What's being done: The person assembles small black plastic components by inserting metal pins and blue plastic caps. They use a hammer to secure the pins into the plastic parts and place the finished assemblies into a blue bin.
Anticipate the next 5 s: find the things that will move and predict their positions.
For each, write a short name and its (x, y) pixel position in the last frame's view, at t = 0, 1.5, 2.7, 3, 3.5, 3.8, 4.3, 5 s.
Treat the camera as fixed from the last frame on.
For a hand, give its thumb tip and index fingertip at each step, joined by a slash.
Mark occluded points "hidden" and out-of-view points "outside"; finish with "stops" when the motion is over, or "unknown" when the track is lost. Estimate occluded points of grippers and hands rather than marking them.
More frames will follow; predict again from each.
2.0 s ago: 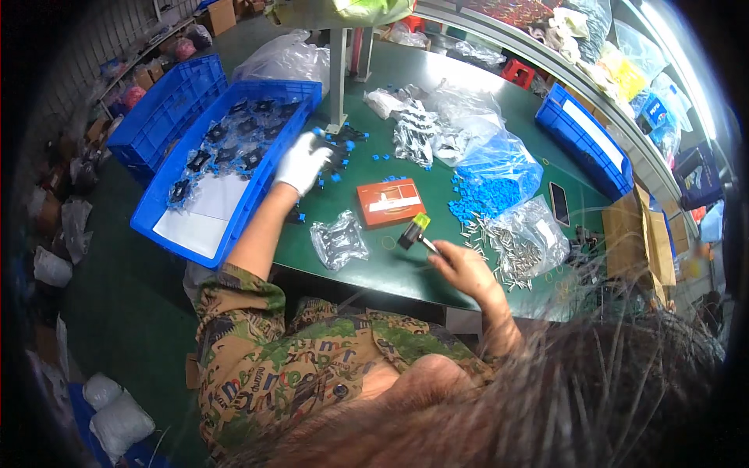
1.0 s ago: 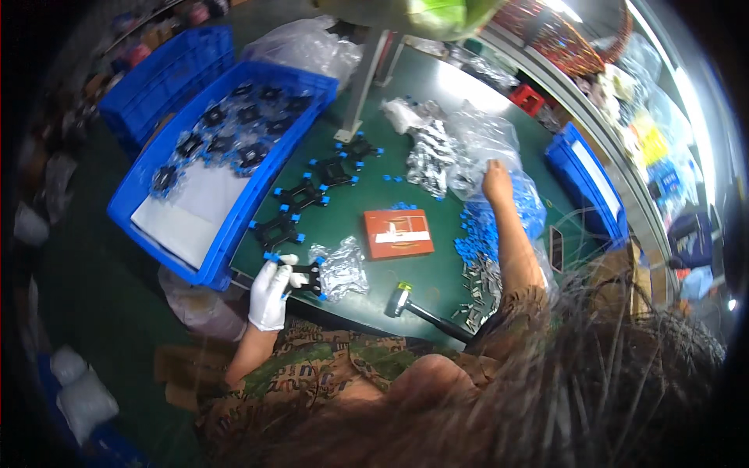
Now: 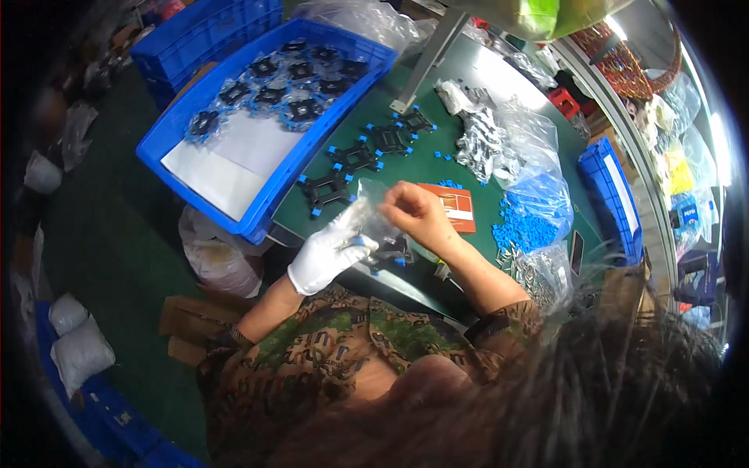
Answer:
black bracket with blue caps: (382, 250) (338, 187) (339, 199) (351, 206) (350, 206) (349, 204) (340, 200) (340, 200)
black bracket with blue caps: (355, 156) (355, 156) (355, 156) (355, 156) (355, 156) (355, 156) (363, 156) (296, 165)
small clear plastic bag: (373, 212) (337, 206) (351, 204) (364, 210) (361, 206) (361, 207) (357, 202) (357, 202)
left hand: (363, 249)/(370, 223) (325, 168)/(330, 173) (334, 173)/(323, 179) (345, 180)/(336, 181) (351, 177)/(333, 185) (346, 180)/(333, 181) (362, 161)/(361, 139) (295, 166)/(273, 132)
right hand: (381, 210)/(387, 209) (345, 180)/(344, 163) (383, 199)/(375, 183) (386, 194)/(384, 185) (367, 190)/(370, 188) (380, 188)/(383, 183) (517, 169)/(517, 171) (526, 169)/(528, 171)

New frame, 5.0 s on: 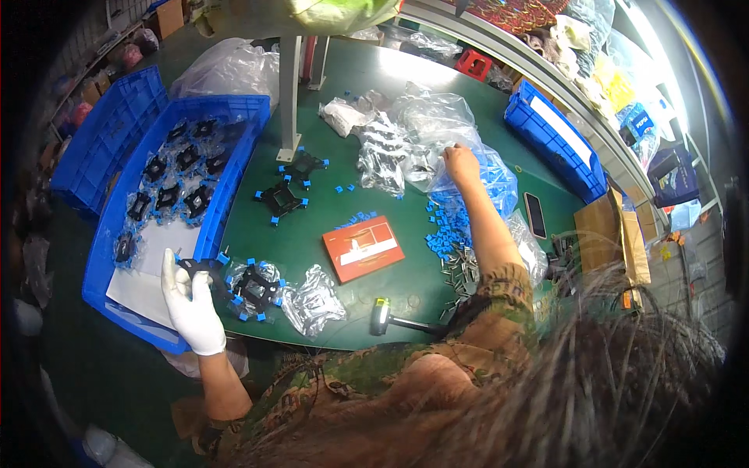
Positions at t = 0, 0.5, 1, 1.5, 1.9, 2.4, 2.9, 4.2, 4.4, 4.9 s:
black bracket with blue caps: (201, 269) (224, 276) (262, 317) (270, 312) (274, 306) (208, 297) (257, 268) (260, 274) (258, 272) (275, 248)
small clear plastic bag: hidden (455, 159) (410, 192) (272, 289) (268, 283) (252, 283) (268, 285) (266, 279) (264, 275) (280, 250)
left hand: (198, 273)/(168, 249) (224, 285)/(194, 252) (248, 311)/(258, 270) (262, 316)/(258, 287) (267, 319)/(265, 310) (201, 303)/(204, 299) (245, 270)/(240, 269) (253, 268)/(240, 252) (250, 263)/(236, 243) (265, 240)/(258, 222)
right hand: (445, 155)/(448, 155) (454, 159)/(459, 144) (422, 179)/(413, 185) (287, 273)/(286, 281) (271, 257)/(268, 261) (246, 254)/(247, 247) (263, 252)/(262, 241) (315, 233)/(313, 223) (399, 188)/(399, 181) (446, 152)/(444, 146)

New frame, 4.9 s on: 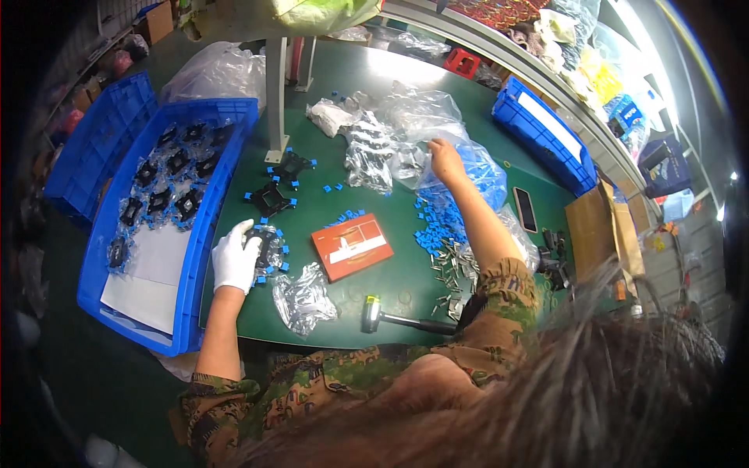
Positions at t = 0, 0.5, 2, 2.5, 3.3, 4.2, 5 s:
black bracket with blue caps: (270, 199) (266, 202) (236, 229) (234, 226) (228, 231) (263, 231) (264, 243)
small clear plastic bag: hidden (427, 147) (271, 246) (266, 250) (272, 249) stops
left hand: (256, 241)/(249, 224) (250, 204)/(244, 194) (221, 230)/(224, 224) (216, 227)/(221, 218) (207, 231)/(213, 221) (248, 216)/(251, 222) (258, 224)/(247, 229)
right hand: (435, 149)/(433, 144) (434, 148)/(435, 150) (298, 289)/(285, 282) (282, 264)/(270, 238) (268, 223)/(263, 205) (265, 218)/(262, 208) (268, 211)/(265, 209)

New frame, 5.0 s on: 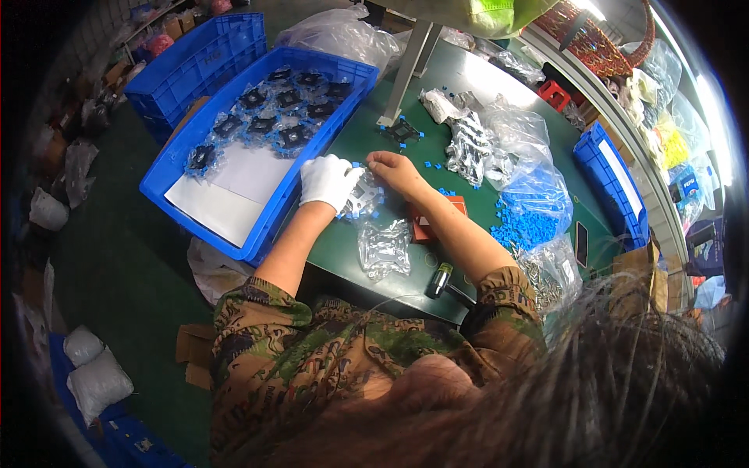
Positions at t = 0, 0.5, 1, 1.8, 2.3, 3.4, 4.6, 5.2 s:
black bracket with blue caps: (401, 131) (401, 131) (401, 131) (401, 131) (398, 130) (344, 197) (288, 219) (358, 174)
small clear plastic bag: hidden hidden hidden hidden (520, 181) (514, 186) (350, 189) (367, 196)
left hand: (360, 172)/(346, 173) (360, 173)/(344, 180) (348, 173)/(338, 179) (366, 201)/(359, 176) (393, 130)/(385, 122) (334, 202)/(339, 196) (276, 213)/(280, 209) (350, 170)/(352, 167)
right hand: (369, 165)/(365, 163) (377, 171)/(374, 168) (374, 172)/(371, 174) (432, 159)/(429, 155) (524, 181)/(524, 179) (523, 176)/(524, 174) (371, 188)/(363, 191) (377, 185)/(379, 169)

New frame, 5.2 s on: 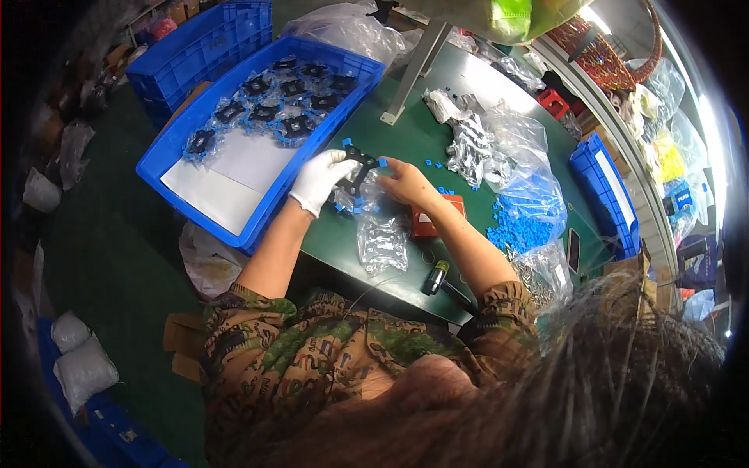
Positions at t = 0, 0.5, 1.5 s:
black bracket with blue caps: (360, 167) (349, 156) (354, 182)
left hand: (353, 164)/(355, 161) (346, 153)/(345, 149) (347, 175)/(332, 183)
right hand: (378, 181)/(380, 165) (370, 213)/(365, 192) (370, 235)/(363, 214)

